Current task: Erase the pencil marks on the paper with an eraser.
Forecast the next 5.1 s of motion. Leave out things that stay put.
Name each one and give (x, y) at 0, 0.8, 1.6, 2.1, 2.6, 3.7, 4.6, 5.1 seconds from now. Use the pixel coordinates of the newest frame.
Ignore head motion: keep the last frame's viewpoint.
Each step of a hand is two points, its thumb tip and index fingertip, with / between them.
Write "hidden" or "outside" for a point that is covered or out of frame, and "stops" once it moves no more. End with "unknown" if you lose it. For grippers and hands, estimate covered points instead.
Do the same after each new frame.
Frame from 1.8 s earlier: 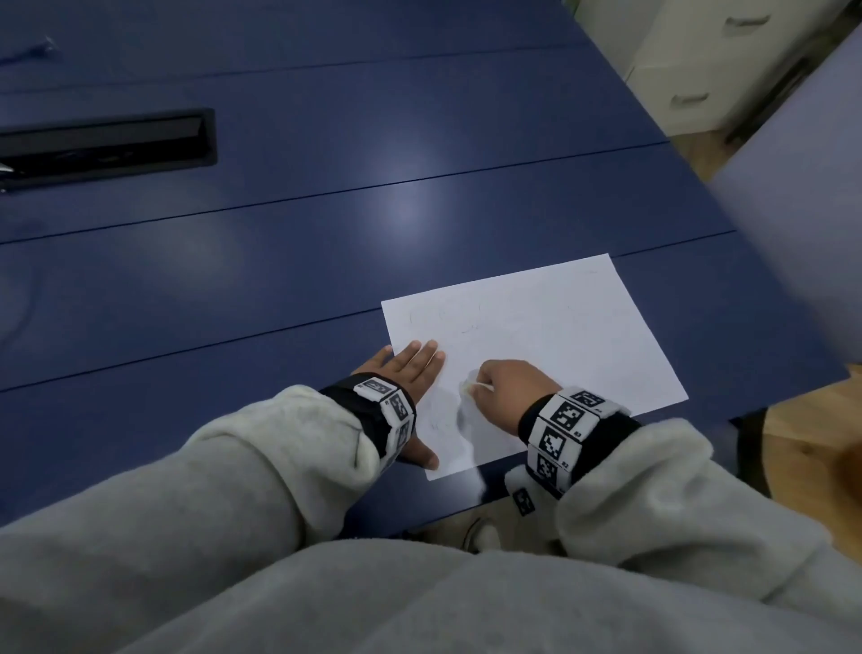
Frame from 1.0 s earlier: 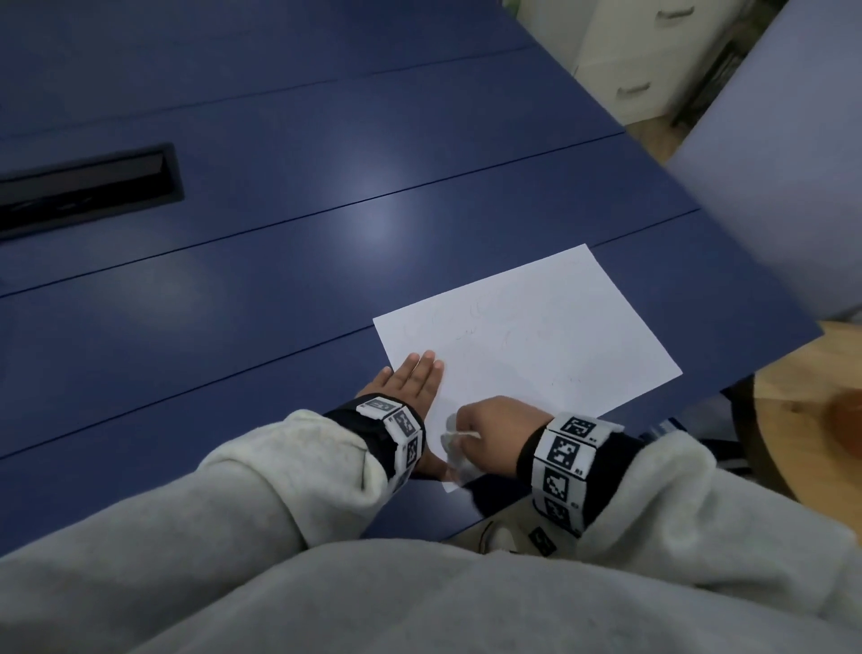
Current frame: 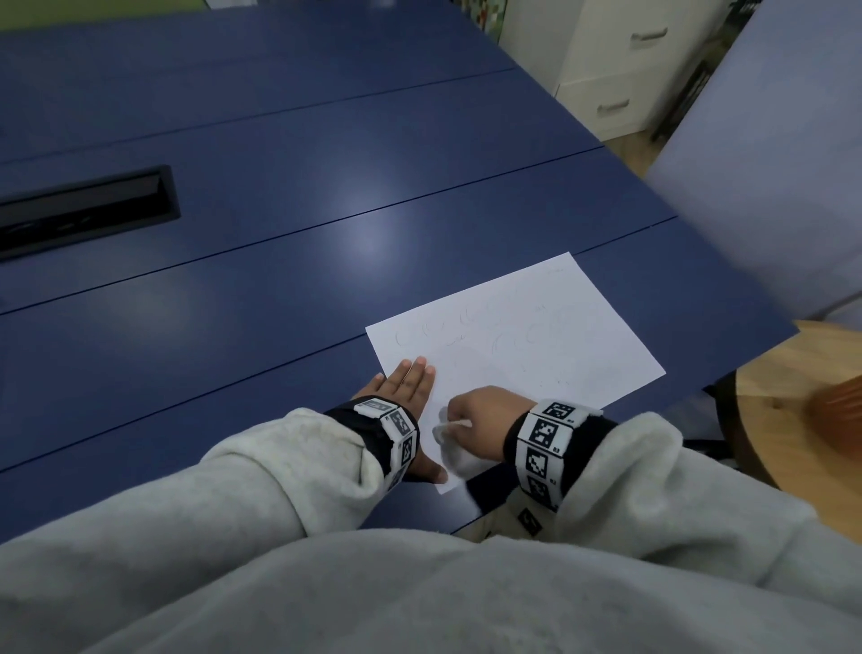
white eraser: (450, 427) (452, 431) (469, 442) (481, 416) (478, 443) (489, 396) (485, 409) (486, 406)
right hand: (440, 421)/(455, 430) (444, 426)/(462, 439) (458, 435)/(469, 447) (469, 412)/(477, 422) (469, 438)/(476, 444) (475, 392)/(482, 401) (471, 406)/(487, 408) (467, 407)/(486, 408)

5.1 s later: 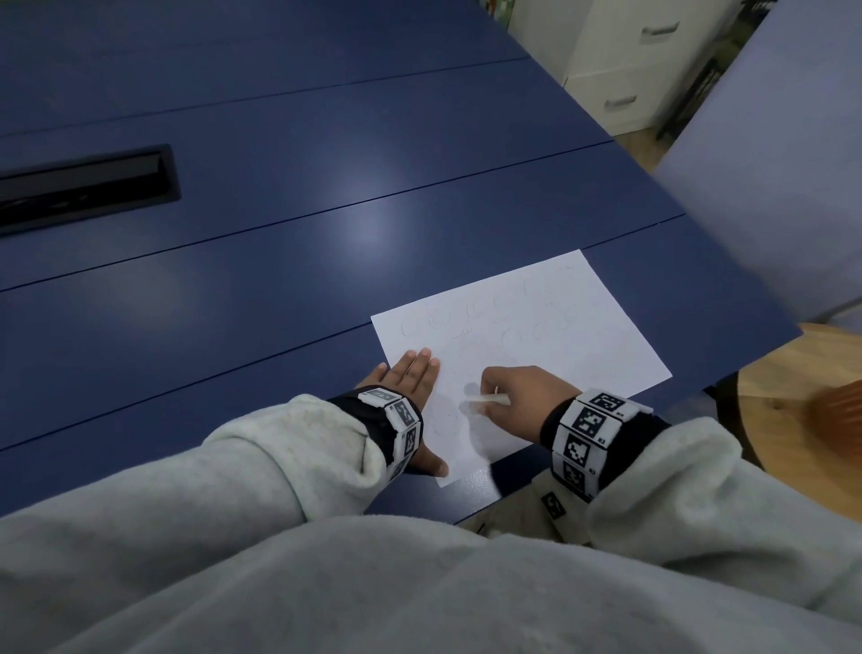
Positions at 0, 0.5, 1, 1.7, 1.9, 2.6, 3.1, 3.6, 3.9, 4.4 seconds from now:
white eraser: (489, 399) (470, 407) (452, 404) (494, 378) (509, 390) (447, 387) (447, 408) (443, 387) (446, 393) (447, 414)
left hand: (448, 462)/(434, 354) (449, 463)/(435, 354) (450, 463)/(434, 354) (449, 462)/(438, 354) (450, 436)/(441, 337) (440, 449)/(430, 342) stops
right hand: (470, 400)/(489, 401) (459, 402)/(465, 401) (453, 398)/(450, 404) (489, 375)/(494, 385) (491, 398)/(504, 386) (431, 389)/(443, 386) (435, 412)/(442, 410) (427, 395)/(436, 392) (435, 399)/(442, 397) (435, 420)/(445, 419)

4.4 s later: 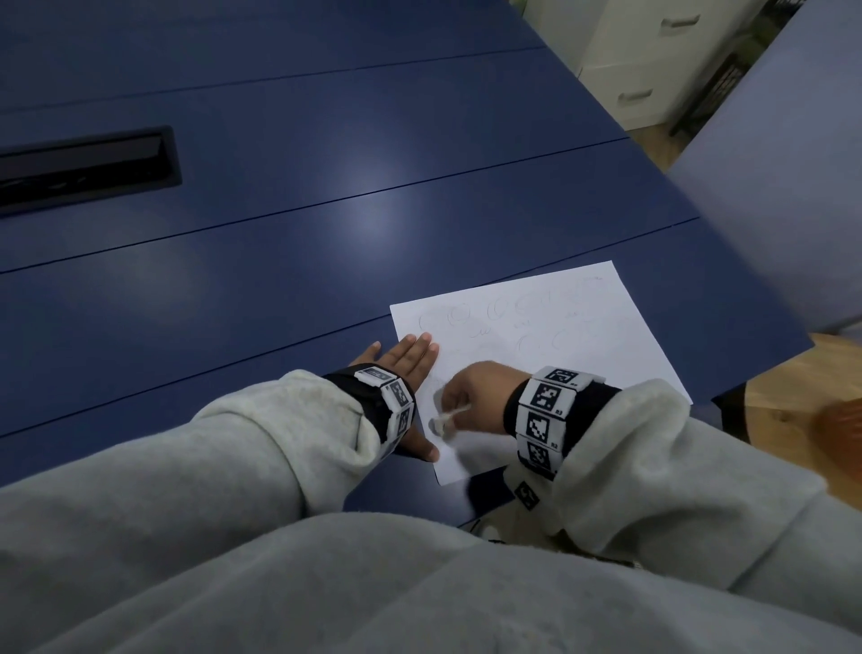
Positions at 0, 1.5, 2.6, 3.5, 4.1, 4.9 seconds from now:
white eraser: (448, 417) (473, 430) (518, 398) (514, 439) (517, 439) (505, 438)
left hand: (439, 453)/(433, 343) (438, 452)/(433, 342) (438, 451)/(434, 340) (459, 456)/(487, 355) stops
right hand: (436, 422)/(447, 422) (455, 435)/(472, 437) (502, 400)/(512, 401) (499, 435)/(516, 441) (502, 436)/(520, 442) (486, 438)/(501, 442)

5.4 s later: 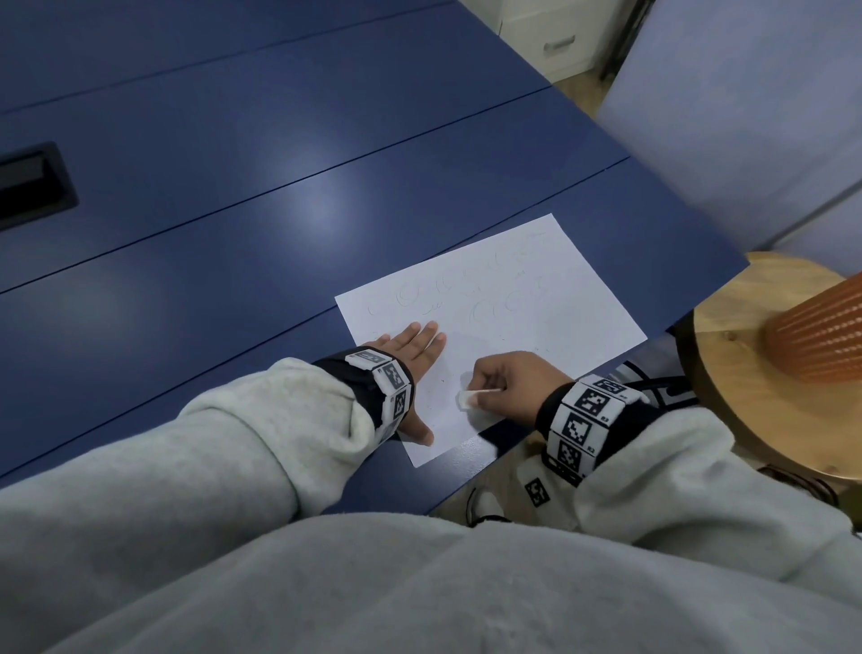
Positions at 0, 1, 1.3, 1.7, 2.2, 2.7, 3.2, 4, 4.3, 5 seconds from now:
white eraser: (475, 395) (485, 386) (485, 390) (497, 393) (522, 341) (469, 325) (384, 324) (386, 323) (387, 324) (397, 352)
left hand: (431, 434)/(440, 329) (431, 435)/(439, 329) (432, 435)/(439, 328) (432, 434)/(441, 329) (422, 381)/(412, 290) (401, 399)/(354, 309) stops
right hand: (458, 398)/(475, 401) (470, 384)/(484, 390) (468, 392)/(484, 394) (483, 395)/(498, 398) (505, 343)/(516, 347) (461, 328)/(458, 321) (377, 326)/(382, 320) (380, 322)/(382, 321) (380, 326)/(384, 324) (391, 355)/(394, 351)

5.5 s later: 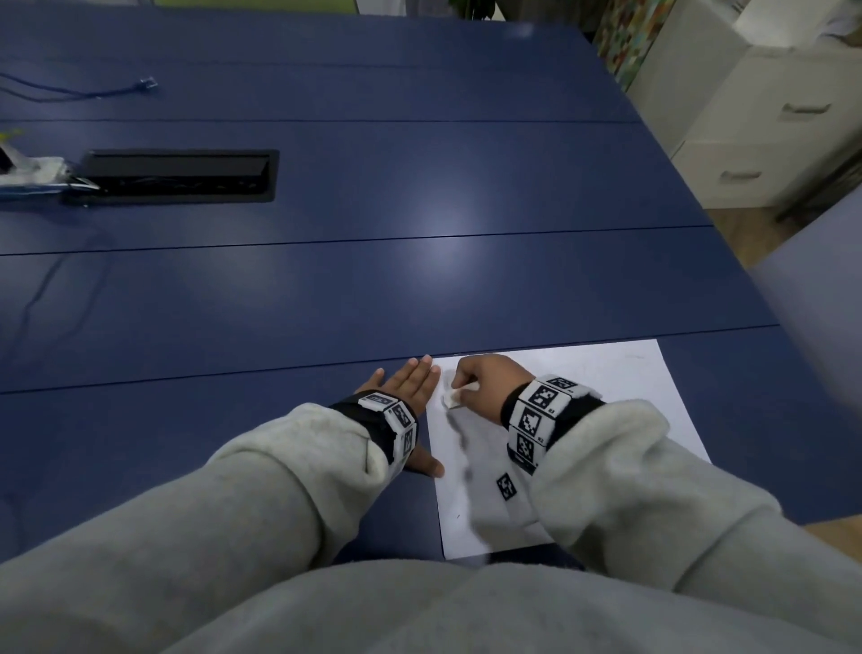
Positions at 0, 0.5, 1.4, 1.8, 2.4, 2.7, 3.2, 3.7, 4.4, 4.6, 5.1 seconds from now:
white eraser: (458, 394) (455, 401) (523, 401) (520, 406) (460, 428) (456, 436) (522, 395) (482, 426) (472, 433) (492, 405) (469, 440)
left hand: (443, 471)/(434, 365) (443, 470)/(434, 363) (442, 462)/(435, 363) (443, 452)/(454, 350) (443, 457)/(452, 352) (443, 457)/(451, 352) (460, 450)/(479, 352) (453, 459)/(468, 357) stops
right hand: (449, 395)/(455, 393) (441, 405)/(455, 401) (508, 399)/(526, 403) (512, 413)/(520, 407) (450, 437)/(455, 429) (451, 444)/(448, 435) (514, 399)/(521, 390) (470, 425)/(481, 422) (463, 427)/(469, 426) (483, 404)/(492, 401) (461, 440)/(463, 437)

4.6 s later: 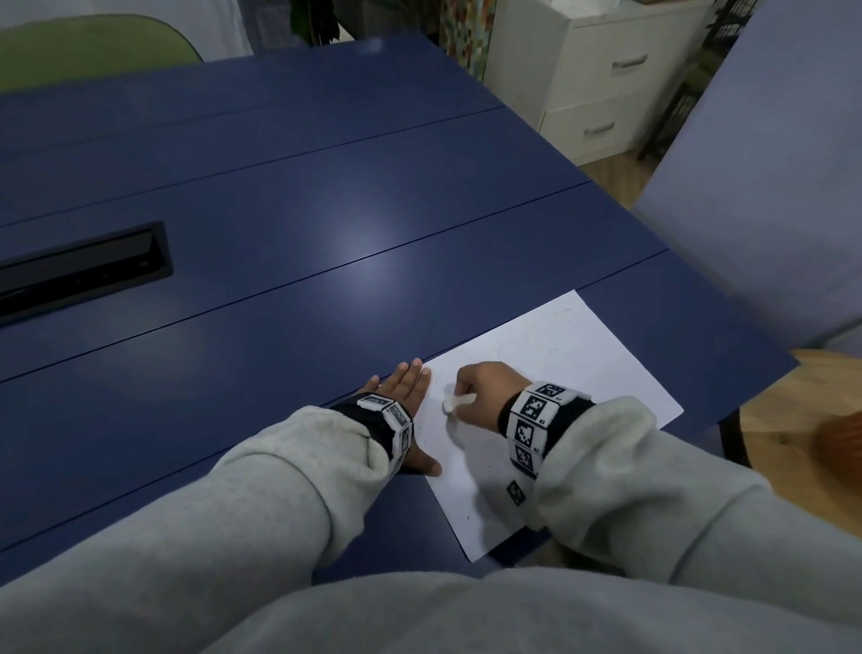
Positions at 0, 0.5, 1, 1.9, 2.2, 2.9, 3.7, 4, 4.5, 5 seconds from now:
white eraser: (459, 402) (449, 443) (465, 402) (460, 431) (464, 423) (473, 423) (454, 452) (464, 428) (471, 442) (475, 399)
right hand: (451, 404)/(459, 399) (442, 446)/(443, 442) (465, 405)/(460, 397) (457, 431)/(457, 430) (457, 429)/(463, 423) (469, 426)/(471, 421) (451, 454)/(449, 452) (464, 432)/(460, 427) (464, 450)/(468, 444) (470, 404)/(473, 397)

